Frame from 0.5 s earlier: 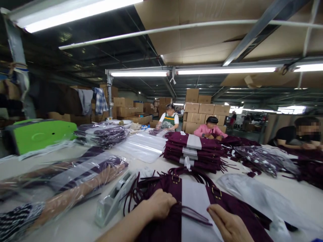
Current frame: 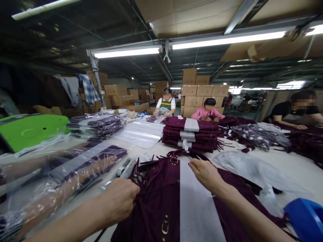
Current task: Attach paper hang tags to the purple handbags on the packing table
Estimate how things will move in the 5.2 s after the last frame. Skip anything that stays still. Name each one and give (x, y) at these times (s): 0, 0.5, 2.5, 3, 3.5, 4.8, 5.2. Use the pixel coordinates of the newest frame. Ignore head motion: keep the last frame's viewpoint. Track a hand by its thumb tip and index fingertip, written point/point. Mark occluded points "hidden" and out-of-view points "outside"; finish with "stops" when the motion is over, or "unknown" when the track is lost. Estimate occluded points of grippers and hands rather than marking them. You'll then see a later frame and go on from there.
purple fringed handbag with white paper band: (194, 205) (192, 203) (153, 170) (153, 170) (182, 175) (184, 172) (184, 172)
right hand: (190, 163)/(192, 171) (187, 162)/(184, 164) unknown

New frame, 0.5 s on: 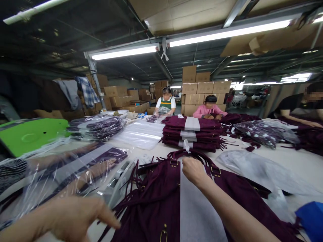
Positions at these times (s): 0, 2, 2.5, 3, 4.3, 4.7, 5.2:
purple fringed handbag with white paper band: (194, 205) (153, 170) (153, 170) (183, 175) stops

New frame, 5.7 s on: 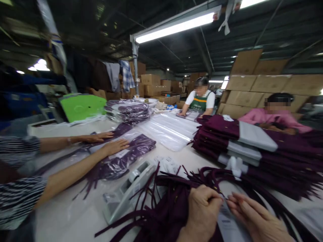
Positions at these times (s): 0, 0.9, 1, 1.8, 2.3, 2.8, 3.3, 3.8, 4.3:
white rectangular paper tag: (228, 223) (225, 227) (226, 229) (227, 233) (228, 233) (228, 234) (226, 230) (222, 223) (212, 201)
left hand: (218, 200)/(225, 203) (216, 198)/(222, 204) (217, 200)/(223, 207) (217, 204)/(223, 213) (212, 202)/(218, 213) (212, 202)/(216, 211) (210, 202)/(215, 210) (210, 194)/(212, 197) (203, 187)/(200, 182)
right hand: (240, 203)/(236, 197) (233, 203)/(229, 197) (232, 202)/(229, 199) (225, 202)/(224, 206) (223, 202)/(221, 207) (221, 202)/(219, 205) (219, 203)/(217, 206) (225, 201)/(224, 194) (215, 222)/(210, 217)

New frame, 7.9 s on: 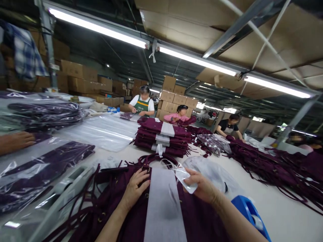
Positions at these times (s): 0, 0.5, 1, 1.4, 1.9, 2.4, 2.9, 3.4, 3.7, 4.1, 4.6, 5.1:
glossy barcode hang tag with string: (188, 182) (242, 181) (192, 185) (165, 192) (167, 187) (158, 184) (157, 184) (154, 185) (153, 185) (158, 181) (155, 187) (154, 186)
glossy barcode hang tag with string: (182, 176) (187, 197) stops
left hand: (148, 182)/(150, 177) (148, 185)/(147, 177) (147, 179)/(149, 176) (146, 176)/(146, 169) (144, 175)/(140, 167) (152, 180)/(149, 183) (148, 180)/(146, 177) (148, 182)/(145, 176) (147, 182)/(145, 176) (147, 182)/(144, 177) (152, 182)/(149, 184) (151, 181)/(148, 184)
right hand: (188, 182)/(181, 173) (240, 182)/(235, 175) (194, 189)/(185, 175) (165, 195)/(157, 181) (164, 188)/(162, 177) (160, 188)/(153, 179) (158, 187)/(154, 179) (157, 188)/(150, 181) (157, 188)/(150, 181) (160, 184)/(155, 177) (154, 183)/(152, 180) (157, 179)/(157, 177)

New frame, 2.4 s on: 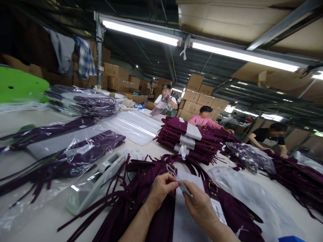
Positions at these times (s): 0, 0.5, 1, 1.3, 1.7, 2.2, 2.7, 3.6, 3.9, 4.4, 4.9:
glossy barcode hang tag with string: (186, 189) (184, 188) (181, 189) (180, 188) (185, 185) (183, 191) (182, 189) (181, 192) (182, 190) (183, 194) (182, 195)
left hand: (179, 183)/(176, 185) (175, 181)/(172, 177) (175, 183)/(171, 176) (174, 183)/(171, 176) (173, 183)/(170, 176) (179, 185)/(175, 186) (179, 183)/(175, 186) (178, 185)/(176, 187) (178, 183)/(175, 185) (171, 177)/(169, 175) (174, 180)/(175, 177)
right hand: (187, 193)/(181, 182) (185, 192)/(181, 182) (184, 192)/(177, 182) (184, 192)/(177, 182) (187, 189)/(182, 180) (182, 186)/(179, 183) (186, 183)/(185, 181) (183, 182)/(183, 187) (185, 180)/(188, 177) (182, 184)/(184, 177) (181, 185)/(182, 179)

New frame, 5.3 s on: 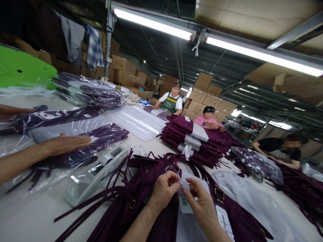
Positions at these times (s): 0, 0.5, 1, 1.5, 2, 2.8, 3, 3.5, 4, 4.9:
glossy barcode hang tag with string: (186, 199) (186, 199) (186, 198) (185, 198) (185, 198) (183, 213) (183, 217) (190, 216) (193, 217) (201, 209)
left hand: (179, 184)/(179, 182) (176, 184)/(178, 187) (176, 181)/(178, 180) (177, 182)/(180, 180) (180, 184)/(180, 180) (171, 170)/(172, 175) (171, 169)/(171, 174) (180, 180)/(181, 184) (179, 177)/(179, 187) (180, 177)/(178, 185)
right hand: (184, 187)/(186, 182) (185, 189)/(185, 183) (185, 190)/(186, 183) (184, 190)/(185, 183) (184, 189)/(185, 182) (182, 207)/(182, 195) (187, 217)/(184, 205) (193, 218)/(190, 208) (196, 216)/(193, 206) (211, 219)/(203, 207)

